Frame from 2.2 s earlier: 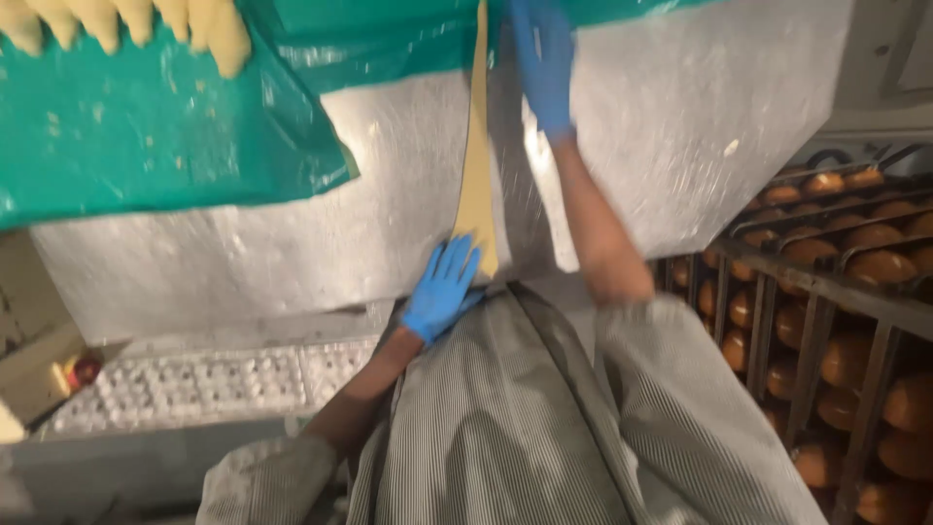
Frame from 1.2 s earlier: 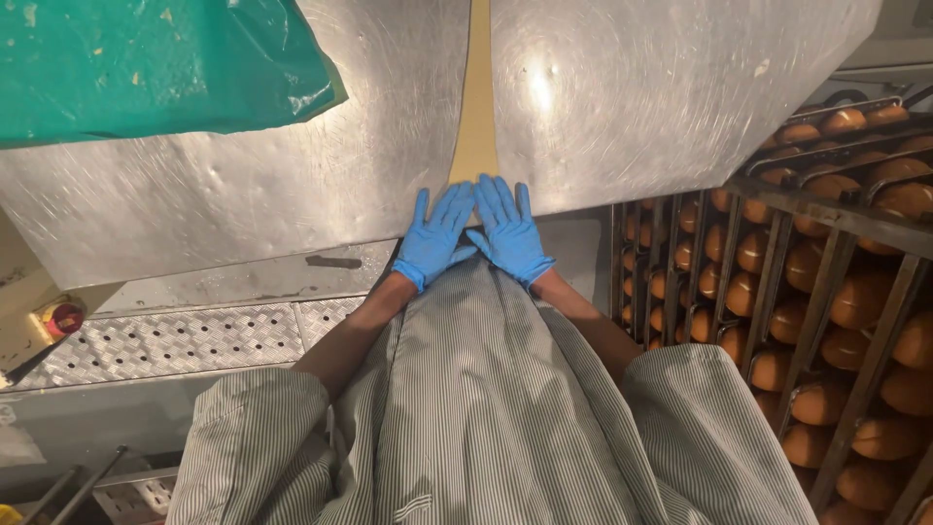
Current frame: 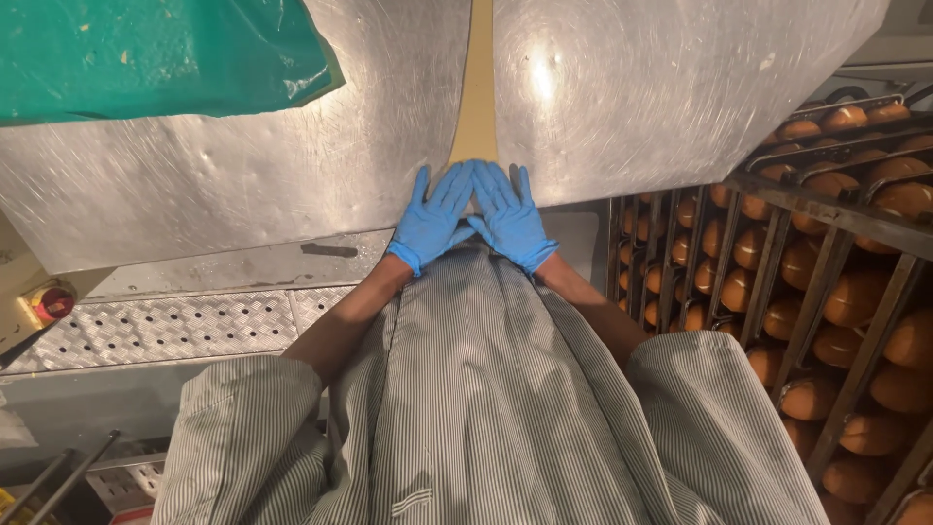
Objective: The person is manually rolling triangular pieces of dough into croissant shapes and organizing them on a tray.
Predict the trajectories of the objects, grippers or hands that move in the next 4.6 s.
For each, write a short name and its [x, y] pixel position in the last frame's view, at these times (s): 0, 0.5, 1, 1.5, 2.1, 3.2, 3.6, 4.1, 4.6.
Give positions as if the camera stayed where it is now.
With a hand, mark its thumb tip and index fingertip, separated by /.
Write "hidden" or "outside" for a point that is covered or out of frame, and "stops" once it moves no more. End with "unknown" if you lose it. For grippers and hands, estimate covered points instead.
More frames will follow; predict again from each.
dough triangle rolled into a croissant: [475, 134] [474, 129] [470, 134] [472, 139] [468, 132] [504, 126] [532, 148] [543, 174] [540, 181]
left hand: [475, 231]/[470, 174] [468, 188]/[470, 160] [463, 181]/[472, 162] [464, 180]/[470, 153] [461, 176]/[468, 144] [486, 132]/[492, 90] [514, 161]/[525, 114] [530, 191]/[542, 143] [525, 189]/[540, 144]
right hand: [470, 221]/[475, 172] [476, 184]/[474, 162] [478, 182]/[478, 162] [477, 183]/[480, 158] [473, 178]/[473, 148] [514, 150]/[520, 113] [547, 175]/[568, 164] [557, 198]/[578, 176] [575, 189]/[594, 180]

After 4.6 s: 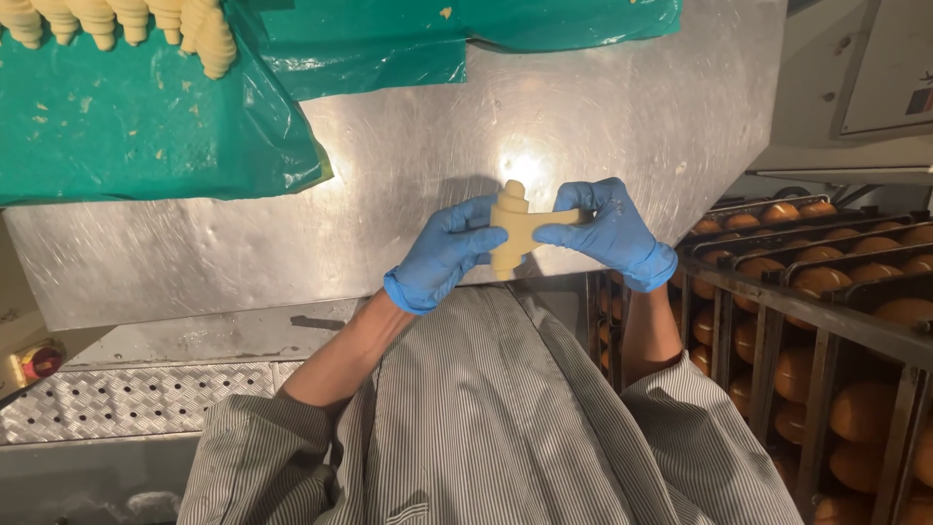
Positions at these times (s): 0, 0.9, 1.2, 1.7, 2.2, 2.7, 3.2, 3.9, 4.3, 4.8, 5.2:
dough triangle rolled into a croissant: [512, 229] [507, 226] [512, 223] [513, 221] [514, 217] [517, 219] [514, 208] [491, 206] [269, 140] [171, 58] [154, 63]
left hand: [499, 233]/[511, 202] [495, 236]/[506, 199] [499, 233]/[511, 199] [502, 231]/[512, 197] [507, 231]/[515, 194] [510, 231]/[520, 188] [513, 226]/[514, 179] [478, 223]/[478, 179] [279, 155]/[253, 128] [190, 72]/[143, 35] [173, 85]/[88, 20]
right hand: [540, 235]/[554, 229] [534, 238]/[547, 231] [537, 235]/[551, 230] [540, 232]/[553, 226] [541, 227]/[550, 219] [544, 221]/[550, 215] [538, 211]/[547, 206] [506, 184]/[516, 178] [441, 156]/[479, 103] [447, 135]/[489, 64] outside

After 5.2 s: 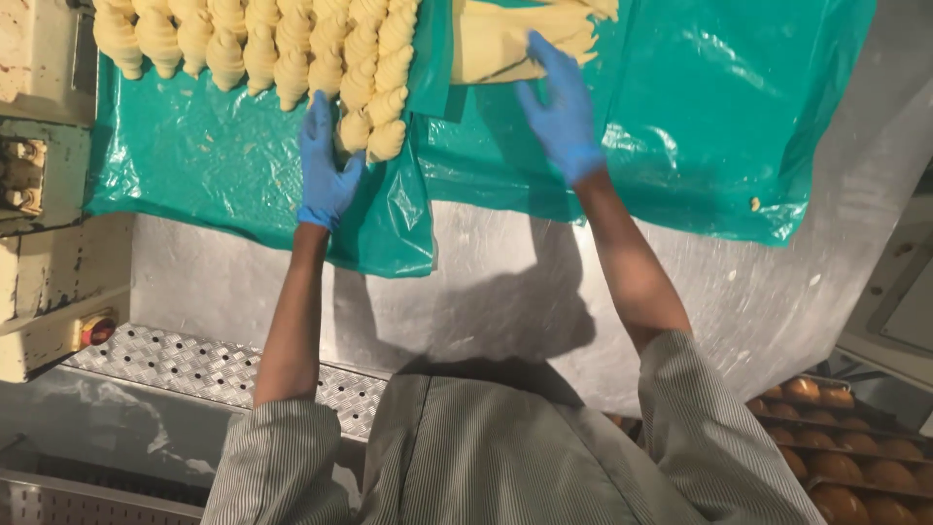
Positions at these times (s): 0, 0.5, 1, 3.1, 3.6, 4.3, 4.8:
dough triangle rolled into a croissant: hidden hidden hidden outside [704, 213] [545, 299] [544, 287]
left hand: [367, 158]/[327, 97] [400, 87]/[397, 76] [409, 81]/[402, 73] [373, 140]/[341, 81] [513, 276]/[523, 246] [520, 318]/[526, 308] [542, 372]/[544, 330]
right hand: [519, 86]/[534, 35] [458, 100]/[448, 14] [444, 58]/outside outside [750, 219]/[730, 209] [558, 284]/[533, 280] [545, 278]/[532, 272]

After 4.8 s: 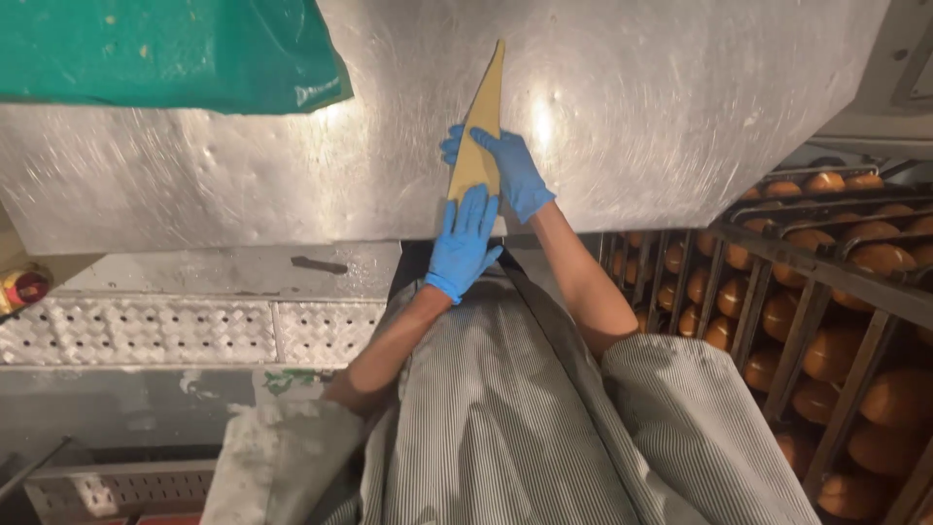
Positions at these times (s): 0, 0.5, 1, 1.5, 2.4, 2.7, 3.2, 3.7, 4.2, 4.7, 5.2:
dough triangle rolled into a croissant: [478, 146] [483, 144] [485, 124] [485, 123] [489, 156] [488, 157] [485, 139] [483, 138] [481, 134] [479, 141] [476, 150]
left hand: [501, 249]/[491, 199] [499, 244]/[495, 194] [502, 245]/[497, 199] [501, 267]/[498, 218] [480, 275]/[476, 225] [481, 272]/[481, 221] [483, 264]/[480, 212] [485, 255]/[478, 196] [489, 242]/[478, 179] [467, 200]/[478, 174] [467, 187]/[472, 166]
right hand: [474, 132]/[460, 129] [484, 60]/[470, 67] outside outside [490, 271]/[497, 233] [482, 262]/[491, 220] [480, 251]/[489, 207] [480, 236]/[488, 191] [482, 216]/[487, 177] [481, 197]/[482, 174] [476, 195]/[480, 172]

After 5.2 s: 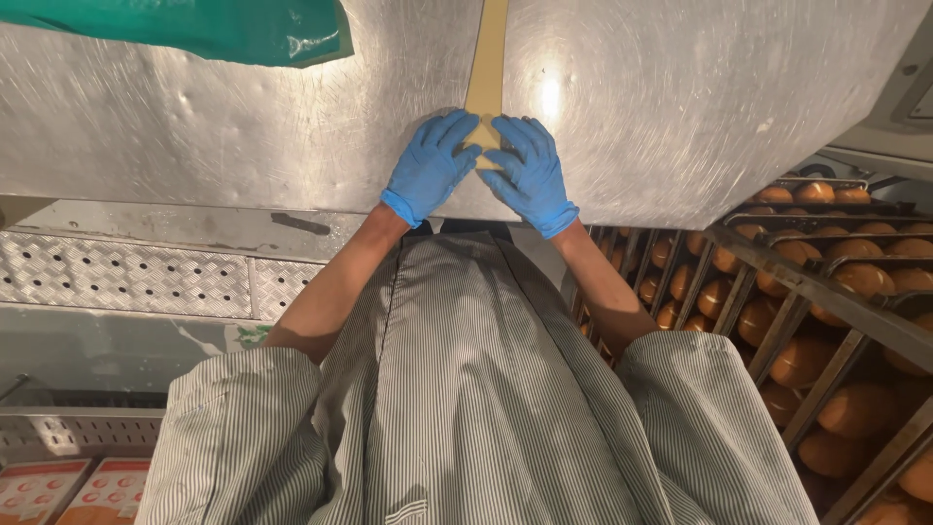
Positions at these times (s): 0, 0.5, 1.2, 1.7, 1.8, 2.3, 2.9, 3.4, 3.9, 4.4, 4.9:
dough triangle rolled into a croissant: [484, 124] [483, 121] [487, 116] [530, 142] [532, 159] [560, 203] [567, 202] stops
left hand: [471, 163]/[477, 141] [468, 156]/[476, 129] [480, 139]/[492, 102] [511, 163]/[525, 119] [520, 175]/[530, 133] [546, 217]/[564, 166] [544, 216]/[564, 169] [547, 214]/[568, 168] [555, 219]/[574, 169] stops
right hand: [480, 173]/[487, 149] [476, 161]/[483, 130] [483, 154]/[506, 90] [531, 162]/[550, 151] [532, 178]/[555, 167] [580, 219]/[593, 204] [584, 224]/[596, 209] [594, 223]/[608, 209] [593, 226]/[602, 212] [600, 220]/[605, 205] [603, 222]/[614, 210]

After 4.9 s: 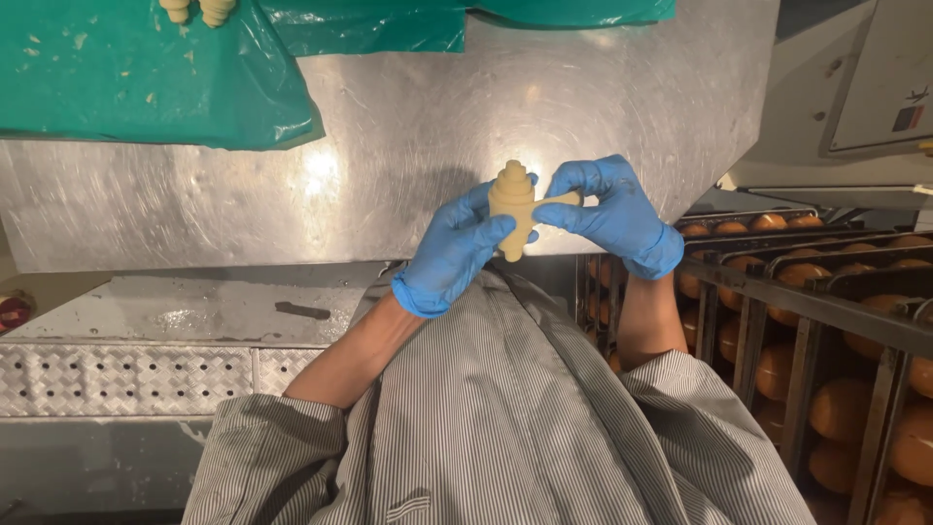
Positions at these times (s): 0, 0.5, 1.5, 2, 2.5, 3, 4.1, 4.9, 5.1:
dough triangle rolled into a croissant: [512, 207] [516, 209] [516, 206] [462, 185] [382, 186] outside outside hidden hidden
left hand: [503, 224]/[515, 187] [507, 223]/[520, 184] [515, 216]/[521, 178] [456, 195]/[458, 158] [362, 190]/[368, 164] outside outside outside outside
right hand: [541, 222]/[549, 214] [540, 215]/[553, 208] [542, 198]/[550, 198] [481, 158]/[483, 155] [388, 163]/[414, 99] [509, 181]/[542, 154] [587, 146]/[614, 129] [587, 125]/[611, 109] [589, 118]/[611, 100]

